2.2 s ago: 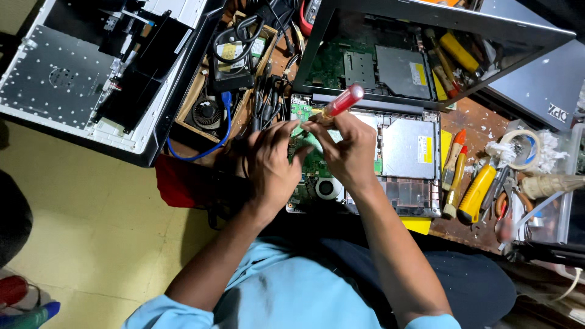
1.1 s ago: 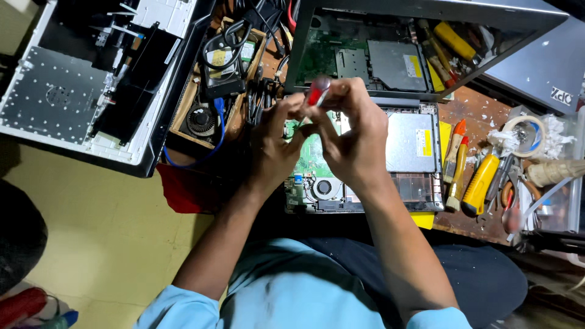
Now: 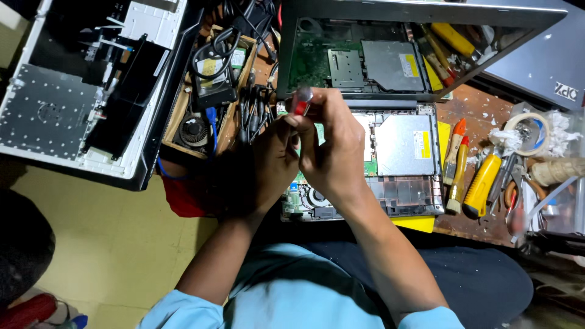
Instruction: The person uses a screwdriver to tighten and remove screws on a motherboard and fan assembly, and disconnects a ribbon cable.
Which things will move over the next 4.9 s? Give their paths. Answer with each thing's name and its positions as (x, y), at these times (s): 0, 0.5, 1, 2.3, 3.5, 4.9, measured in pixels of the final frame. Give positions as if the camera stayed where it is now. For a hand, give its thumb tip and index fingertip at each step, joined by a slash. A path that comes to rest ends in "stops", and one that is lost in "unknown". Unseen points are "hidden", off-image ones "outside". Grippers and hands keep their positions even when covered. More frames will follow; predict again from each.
red-handled screwdriver: (299, 108) (398, 116) (461, 181) (460, 215) (472, 234) (413, 162)
left hand: (298, 126)/(303, 128) (308, 156)/(316, 141) (371, 188)/(372, 180) (380, 196)/(382, 199) (346, 170)/(351, 164) (303, 168)/(307, 149)
right hand: (297, 112)/(301, 99) (411, 115)/(411, 100) (409, 177)/(411, 174) (409, 192)/(413, 191) (416, 200)/(424, 206) (371, 160)/(372, 163)

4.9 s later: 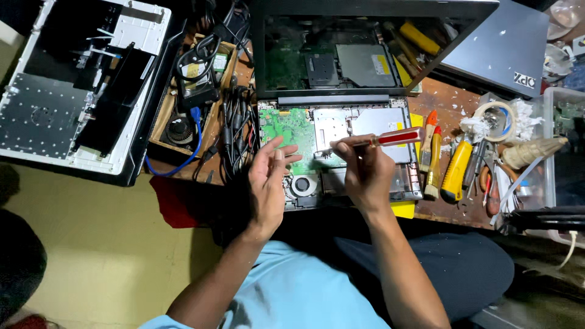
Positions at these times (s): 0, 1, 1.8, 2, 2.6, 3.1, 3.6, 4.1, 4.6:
red-handled screwdriver: (377, 140) (353, 116) (346, 121) (347, 117) (349, 117) (411, 149) (434, 159) (433, 163) (436, 166)
left hand: (279, 153)/(283, 138) (316, 151)/(337, 143) (330, 136)/(337, 144) (324, 137)/(334, 142) (336, 134)/(337, 150) (336, 158)/(344, 158) (345, 165)/(352, 164) (345, 166)/(349, 165) (351, 167)/(356, 166)
right hand: (340, 142)/(341, 144) (346, 125)/(346, 89) (340, 122)/(350, 109) (336, 126)/(335, 109) (337, 119)/(352, 103) (423, 138)/(427, 131) (400, 154)/(405, 151) (394, 159)/(387, 163) (395, 161)/(392, 164)

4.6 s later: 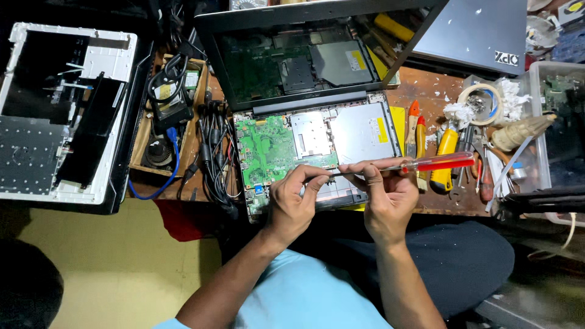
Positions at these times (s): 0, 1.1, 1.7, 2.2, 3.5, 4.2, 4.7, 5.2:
red-handled screwdriver: (408, 166) (423, 164) (423, 138) (371, 94) (353, 69) (355, 71) (349, 67) (355, 73)
left hand: (323, 175)/(328, 173) (315, 159)/(320, 168) (317, 148)/(309, 129) (333, 170)/(323, 144) (325, 104)/(329, 106) (336, 104)/(342, 105) (328, 107)/(340, 108) (338, 100)/(348, 107)
right hand: (366, 164)/(365, 168) (389, 156)/(388, 160) (386, 126)/(379, 129) (348, 98)/(351, 99) (326, 75)/(340, 60) (344, 76)/(341, 60) (346, 71)/(340, 56) (353, 79)/(348, 53)

